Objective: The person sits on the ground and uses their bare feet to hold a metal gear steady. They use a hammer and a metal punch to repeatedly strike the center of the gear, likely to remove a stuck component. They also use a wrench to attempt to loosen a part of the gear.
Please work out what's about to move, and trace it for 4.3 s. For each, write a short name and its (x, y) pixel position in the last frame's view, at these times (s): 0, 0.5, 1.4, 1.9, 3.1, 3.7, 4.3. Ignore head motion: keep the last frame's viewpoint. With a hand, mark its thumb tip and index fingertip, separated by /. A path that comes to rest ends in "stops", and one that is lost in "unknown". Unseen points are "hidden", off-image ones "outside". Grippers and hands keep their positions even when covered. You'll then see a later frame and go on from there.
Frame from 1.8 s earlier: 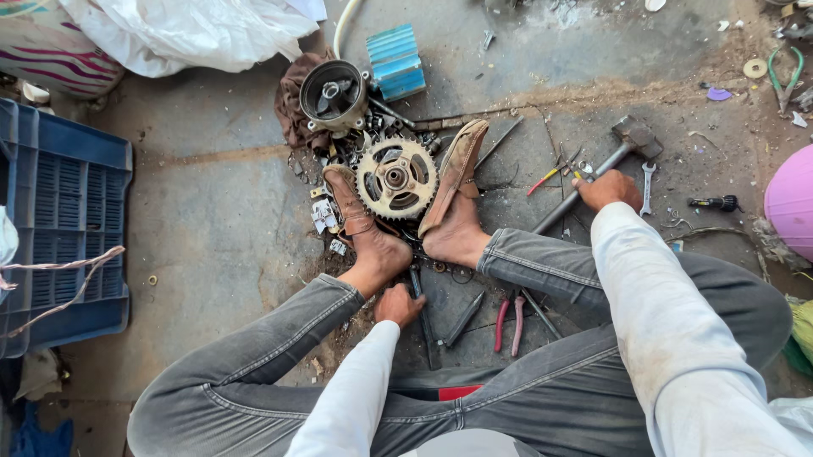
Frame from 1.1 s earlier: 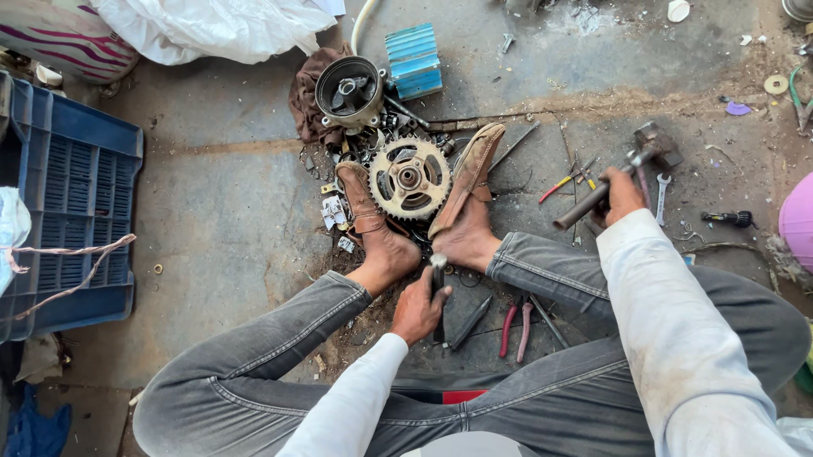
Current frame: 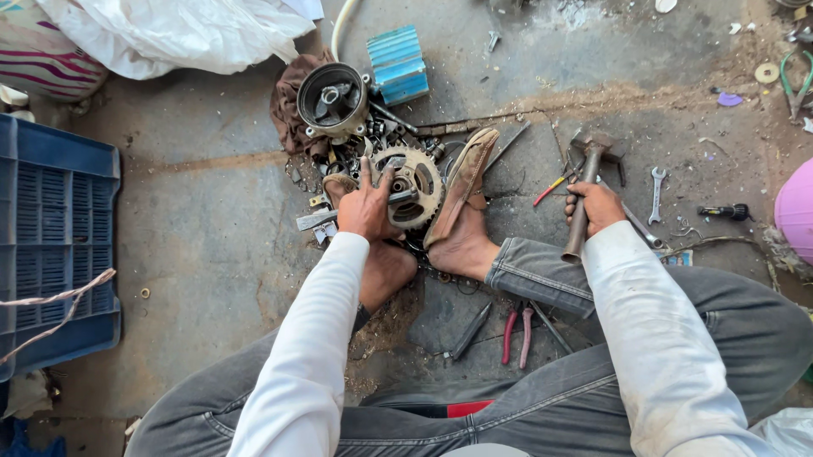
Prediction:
steel-handled hammer: (586, 190) (585, 189) (586, 190) (588, 192) (581, 198) (580, 201) (602, 194)
long steel chisel punch: (358, 209) (358, 212) (401, 211) (489, 192) (485, 181) stops
left hand: (400, 237)/(388, 162) (417, 239)/(379, 170) (438, 201)/(427, 182) (526, 203)/(515, 193) (515, 183)/(505, 183) (515, 167)/(508, 170) (514, 174)/(506, 179)
right hand: (572, 187)/(574, 187) (572, 183)/(572, 184) (575, 186)/(573, 187) (572, 189)/(573, 189) (565, 196)/(566, 198) (581, 189)/(572, 194) (585, 194)/(590, 194)

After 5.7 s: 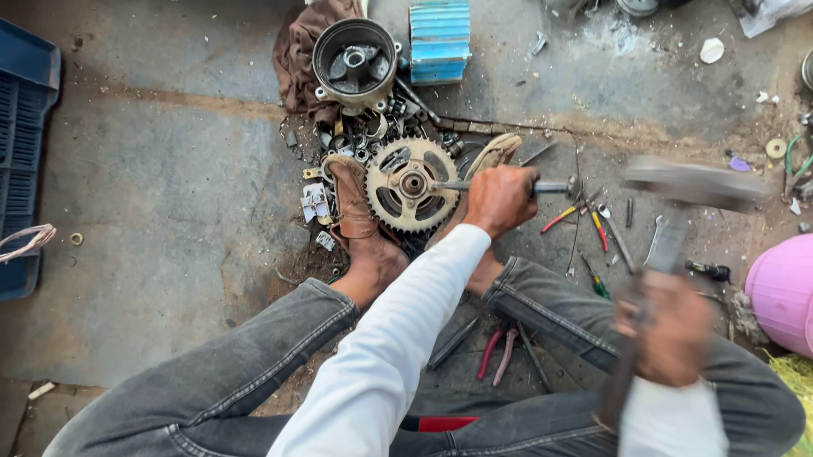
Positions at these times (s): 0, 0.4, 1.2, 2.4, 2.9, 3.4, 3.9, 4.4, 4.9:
steel-handled hammer: (661, 273) (598, 270) (617, 313) (582, 314) stops
long steel chisel punch: (507, 187) (502, 185) (436, 193) (374, 164) (367, 176) (381, 175) (366, 154) (378, 162) (389, 162)
metal sprocket gear with hub: (413, 184) (413, 184) (413, 184) (412, 184) (412, 184) (425, 197) (414, 177) (417, 184) (415, 184)
left hand: (531, 198)/(530, 189) (528, 207)/(526, 204) (481, 192)/(468, 168) (409, 191)/(387, 128) (421, 196)/(389, 133) (425, 206)/(416, 140) (415, 187)/(398, 128) (416, 187)/(408, 123) (417, 189)/(407, 124)
right hand: (610, 276)/(606, 276) (584, 278)/(572, 283) (632, 308)/(602, 307) (594, 300)/(568, 306) (588, 301)/(563, 306) (591, 297)/(566, 304) (597, 300)/(570, 306) (595, 298)/(569, 304) (586, 297)/(563, 304)

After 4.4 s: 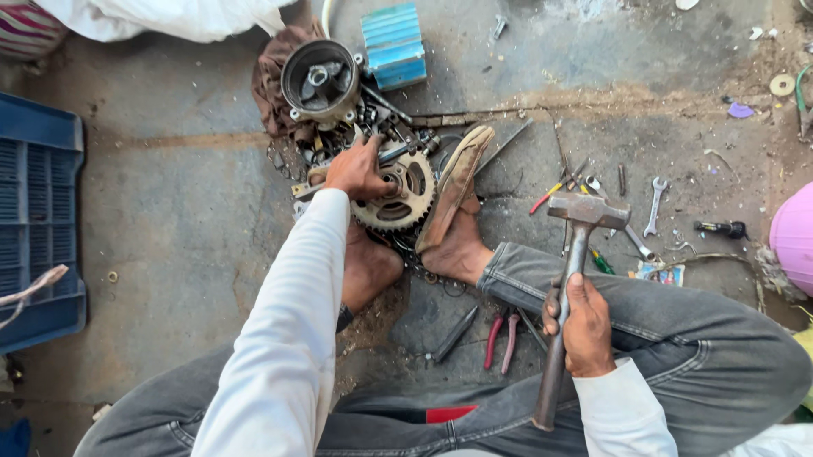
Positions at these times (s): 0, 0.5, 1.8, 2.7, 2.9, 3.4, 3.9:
steel-handled hammer: (569, 294) (565, 292) (573, 297) (541, 314) (557, 306) (539, 329) (551, 307)
long steel chisel punch: (356, 170) (367, 169) (470, 211) (462, 203) (460, 200) (459, 216) (372, 214)
metal sprocket gear with hub: (391, 185) (390, 185) (379, 200) (379, 200) (379, 200) (379, 200) (389, 199)
left hand: (395, 189)/(378, 129) (397, 191)/(379, 130) (499, 225)/(497, 216) (492, 203)/(487, 203) (492, 202)/(483, 203) (487, 217)/(489, 189) (418, 226)/(397, 162)
right hand: (579, 272)/(556, 282) (571, 272)/(552, 282) (580, 274)/(561, 287) (538, 311)/(525, 307) (558, 326)/(540, 312) (534, 297)/(516, 305) (555, 317)/(536, 313)

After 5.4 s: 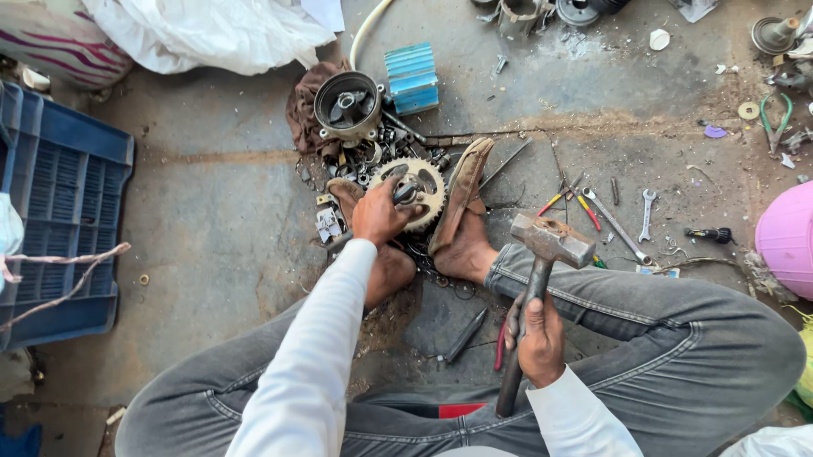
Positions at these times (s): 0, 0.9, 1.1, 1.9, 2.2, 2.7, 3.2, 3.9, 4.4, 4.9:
steel-handled hammer: (532, 302) (551, 302) (553, 299) (558, 264) (549, 256) (732, 300) (681, 269) (572, 281) (544, 274) (752, 344)
long steel chisel punch: (373, 218) (479, 192) (478, 193) (478, 192) (476, 189) (477, 195) (474, 204) stops
left hand: (423, 210)/(401, 173) (511, 188)/(507, 189) (512, 189)/(506, 192) (502, 188)/(503, 185) (500, 185)/(502, 178) (500, 188)/(500, 185) (499, 206)/(496, 203) (498, 200)/(494, 201) (498, 200)/(492, 202) (502, 206)/(498, 199)
right hand: (539, 298)/(517, 302) (562, 297)/(537, 305) (561, 296)/(540, 303) (532, 267)/(545, 270) (523, 259)/(538, 261) (596, 272)/(610, 278) (626, 279)/(647, 280) (539, 287)/(555, 289) (538, 270)/(533, 282) (574, 281)/(557, 293)

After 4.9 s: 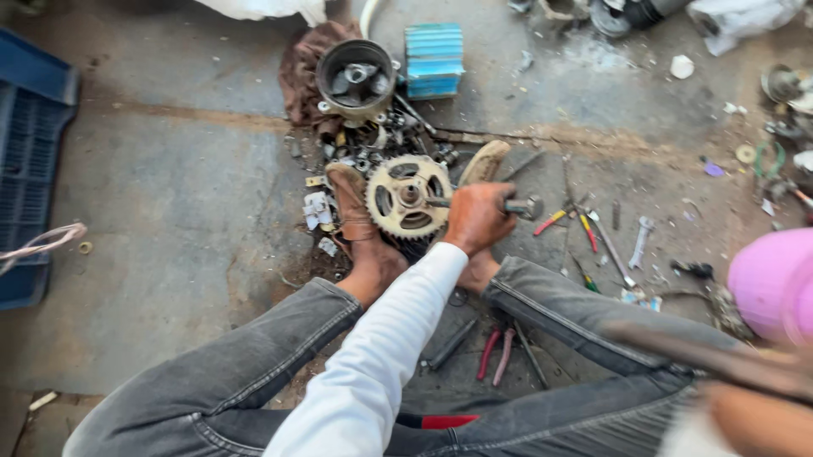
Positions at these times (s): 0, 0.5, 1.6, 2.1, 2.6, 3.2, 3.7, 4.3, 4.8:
steel-handled hammer: (756, 371) (609, 311) (562, 305) (575, 315) (583, 318) (576, 313) (573, 311) (611, 262) (740, 345)
long steel chisel punch: (483, 204) (471, 246) (367, 219) (412, 224) (483, 226) (485, 197) (487, 191) (485, 193) (476, 193)
left hand: (510, 208)/(507, 200) (500, 263)/(495, 253) (421, 236)/(398, 172) (452, 219)/(452, 201) (531, 223)/(510, 230) (526, 192)/(514, 196) (523, 185)/(511, 187) (510, 196)/(507, 192) (508, 189)/(498, 188)
right hand: (582, 293)/(561, 302) (620, 319)/(591, 318) (572, 290)/(546, 300) (588, 309)/(558, 316) (602, 306)/(570, 314) (589, 301)/(562, 311) (582, 297)/(558, 309) (615, 266)/(590, 277) (656, 271)/(621, 276)

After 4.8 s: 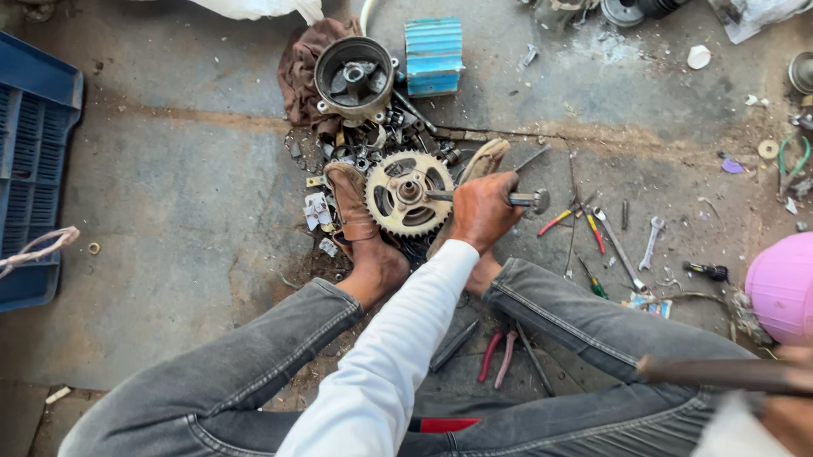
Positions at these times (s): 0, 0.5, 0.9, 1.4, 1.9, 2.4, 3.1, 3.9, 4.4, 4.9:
steel-handled hammer: (769, 377) (596, 298) (597, 303) (606, 286) (653, 266) (639, 270) (659, 242) (687, 234) (656, 262) (743, 283)
long steel chisel punch: (486, 198) (486, 206) (488, 220) (492, 193) (495, 188) (495, 187) (492, 185) (484, 200) (490, 204) (488, 194)
left hand: (521, 195)/(510, 194) (518, 224)/(518, 213) (519, 222)/(512, 219) (528, 177)/(516, 186) (524, 178)/(523, 176) (520, 182)/(516, 179) (512, 178)/(509, 177) (516, 205)/(506, 193) (516, 197)/(512, 193) (510, 184)/(508, 182)
right hand: (677, 290)/(638, 293) (611, 288)/(581, 303) (614, 290)/(585, 301) (611, 277)/(593, 289) (620, 264)/(632, 274) (607, 264)/(617, 274) (624, 243)/(640, 252) (642, 245)/(656, 247) (616, 271)/(634, 268) (677, 248)/(697, 244)

